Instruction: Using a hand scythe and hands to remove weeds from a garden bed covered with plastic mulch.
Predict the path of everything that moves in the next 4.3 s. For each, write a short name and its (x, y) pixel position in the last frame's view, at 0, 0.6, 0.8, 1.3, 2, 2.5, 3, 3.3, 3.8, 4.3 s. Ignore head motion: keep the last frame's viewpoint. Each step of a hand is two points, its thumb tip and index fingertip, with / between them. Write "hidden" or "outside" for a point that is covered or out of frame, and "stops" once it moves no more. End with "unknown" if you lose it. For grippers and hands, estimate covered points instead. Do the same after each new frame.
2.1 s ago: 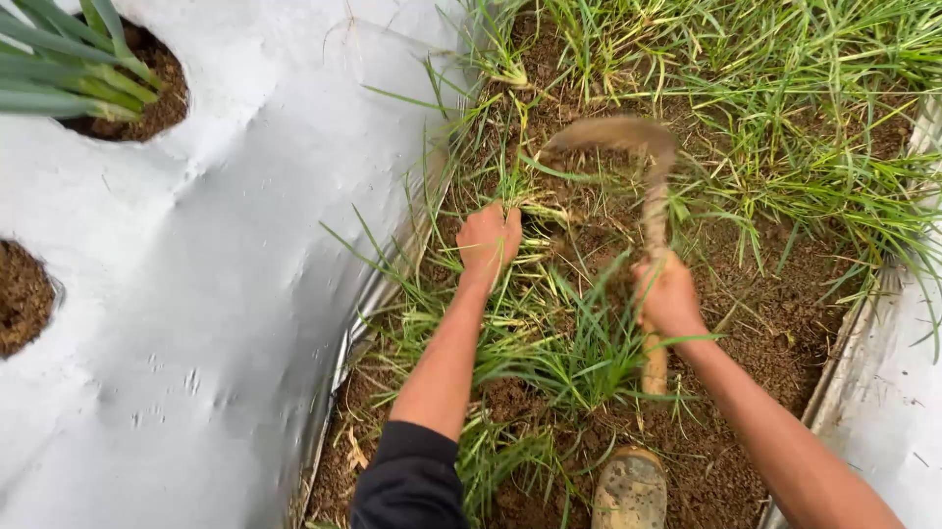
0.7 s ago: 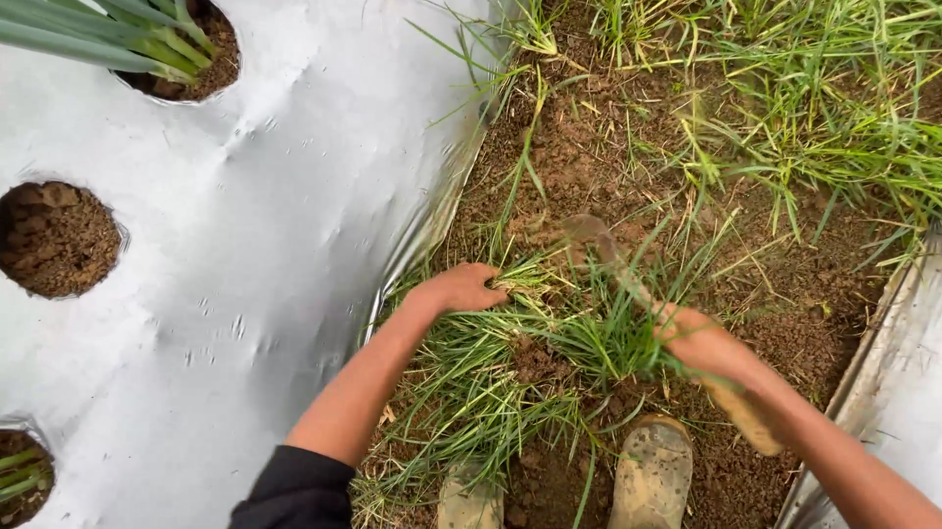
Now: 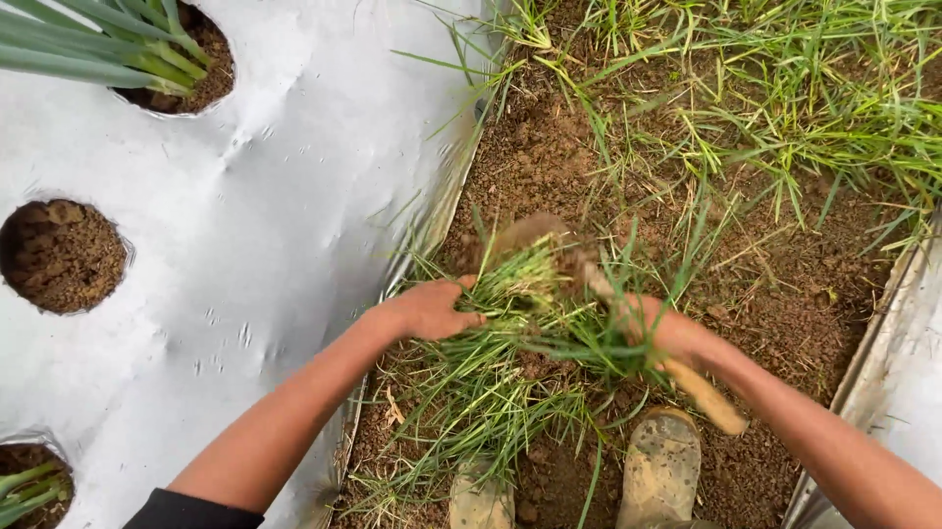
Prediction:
hand sickle with wooden handle: (611, 298) (808, 204) (767, 179) (718, 151) (697, 77) (643, 116) (678, 131) (677, 108) (685, 136) (638, 172)
large bundle of grass weeds: (493, 353) (521, 322) stops
small grass tuft with roots: (527, 37) (527, 37) (527, 37) (527, 37) (484, 119) (486, 133) (489, 142) (491, 150) (488, 156) (508, 196)
left hand: (490, 320)/(479, 276) (508, 187)/(491, 139) (608, 224)/(607, 202) (572, 99)/(579, 52) (524, 90)/(513, 95) (534, 81)/(521, 104) (527, 89)/(519, 109) (535, 101)/(525, 117) (507, 181)/(481, 156) (504, 217)/(495, 206)
right hand: (615, 320)/(619, 332) (786, 263)/(791, 273) (748, 241)/(752, 246) (713, 210)/(709, 207) (690, 129)/(680, 123) (637, 161)/(637, 163) (663, 184)/(661, 178) (650, 160)/(645, 152) (664, 192)/(658, 195) (634, 217)/(629, 207)

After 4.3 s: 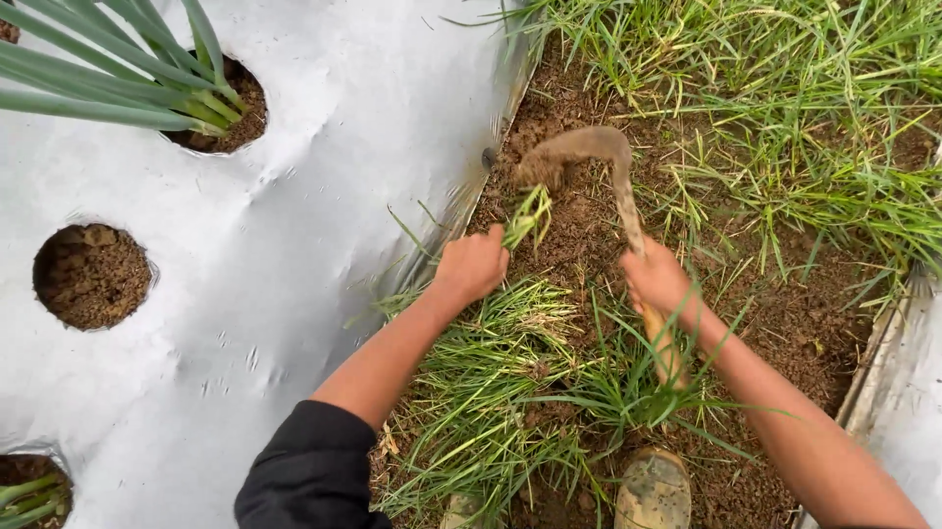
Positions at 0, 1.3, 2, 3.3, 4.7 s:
hand sickle with wooden handle: (630, 220) (655, 339) (791, 291) (589, 320) (642, 428)
large bundle of grass weeds: (493, 375) (501, 392) (485, 345) (476, 368) (468, 339)
small grass tuft with roots: (508, 235) (520, 335) hidden hidden hidden
left hand: (503, 254)/(496, 243) (490, 302)/(485, 278) (681, 488)/(675, 361) (499, 463)/(510, 500) (560, 353)/(506, 401)
right hand: (625, 262)/(621, 252) (662, 369)/(647, 350) (779, 351)/(779, 342) (592, 368)/(589, 362) (642, 479)/(639, 477)

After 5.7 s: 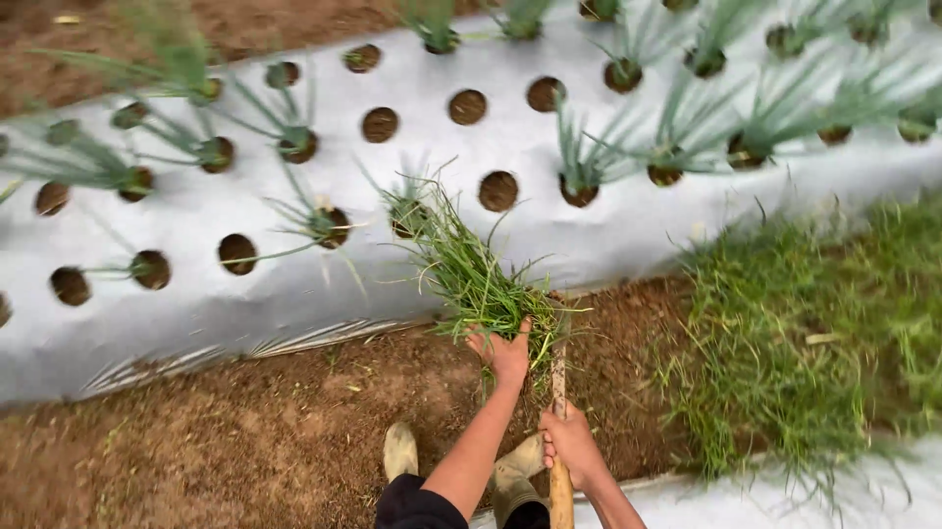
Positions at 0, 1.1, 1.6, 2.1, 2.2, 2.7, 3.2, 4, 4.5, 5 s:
hand sickle with wooden handle: (559, 389) outside outside outside outside outside outside outside outside outside
large bundle of grass weeds: (486, 279) outside outside outside outside outside outside outside outside outside
left hand: (525, 319)/(470, 326) outside outside outside outside outside outside outside outside outside
right hand: (540, 422)/(550, 419) outside outside outside outside outside outside outside outside outside

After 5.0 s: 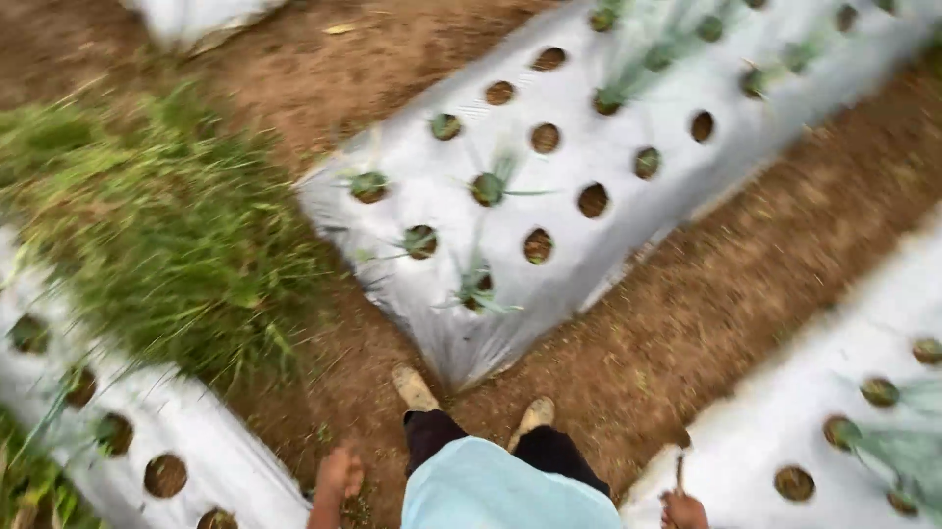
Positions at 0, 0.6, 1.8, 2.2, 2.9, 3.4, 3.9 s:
hand sickle with wooden handle: (680, 478) outside (832, 423) outside outside outside outside
left hand: (353, 440)/(362, 450) (566, 344)/(547, 338) (803, 183)/(786, 194) (873, 147)/(850, 154) outside outside outside
right hand: (660, 493)/(663, 505) outside (824, 416)/(806, 425) outside outside outside outside

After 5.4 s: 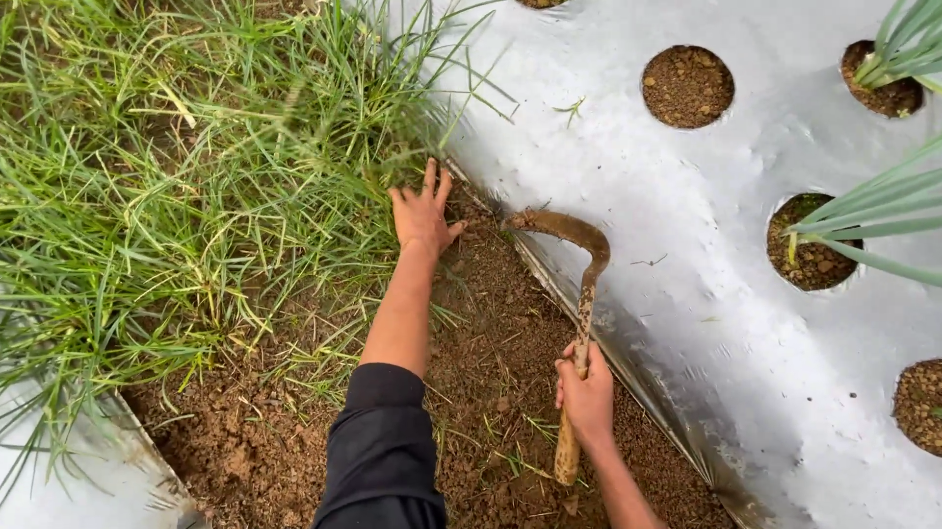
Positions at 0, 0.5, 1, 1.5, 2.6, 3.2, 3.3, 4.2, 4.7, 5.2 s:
hand sickle with wooden handle: (586, 312) (555, 295) (586, 193) (587, 201) (515, 247) (572, 208) (540, 232) (536, 331) (524, 342) (528, 338)
clump of green grass weeds: (397, 191) (396, 219) (403, 233) (403, 234) (404, 237) (400, 241) (401, 243) (362, 285) (364, 272) (361, 260)
left hand: (464, 229)/(447, 171) (455, 217)/(426, 189) (433, 196)/(433, 206) (432, 207)/(436, 230) (421, 212)/(427, 234) (425, 217)/(424, 239) (426, 216)/(427, 235) (385, 260)/(364, 278) (461, 269)/(448, 251) (445, 250)/(419, 215)
right hand: (564, 361)/(561, 359) (541, 344)/(541, 339) (543, 246)/(543, 242) (529, 251)/(531, 237) (503, 289)/(508, 289) (522, 267)/(525, 262) (509, 282)/(511, 270) (530, 377)/(525, 380) (517, 377)/(516, 377) (518, 385)/(517, 385)

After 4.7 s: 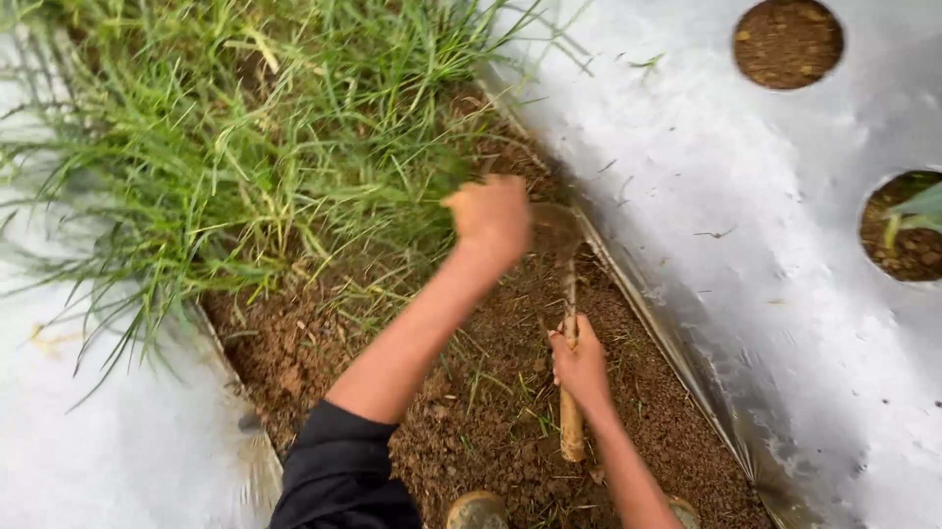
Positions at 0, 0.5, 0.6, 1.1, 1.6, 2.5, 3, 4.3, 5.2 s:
hand sickle with wooden handle: (570, 301) (575, 297) (576, 296) (637, 231) (629, 242) (630, 256) (560, 273) (528, 300) (530, 301)
clump of green grass weeds: (419, 213) (418, 204) (412, 215) (427, 244) (435, 255) (438, 265) (436, 281) (449, 349) (457, 352)
left hand: (514, 220)/(502, 202) (500, 202)/(477, 166) (476, 215)/(447, 173) (433, 241)/(430, 235) (450, 266)/(438, 258) (450, 279)/(440, 278) (445, 293)/(433, 296) (464, 328)/(433, 292) (448, 251)/(445, 244)
right hand: (558, 335)/(558, 335) (559, 343)/(557, 343) (561, 340)/(560, 342) (579, 279)/(583, 262) (564, 282)/(576, 262) (569, 296)/(581, 276) (528, 321)/(526, 311) (514, 336)/(511, 335) (521, 338)/(515, 336)

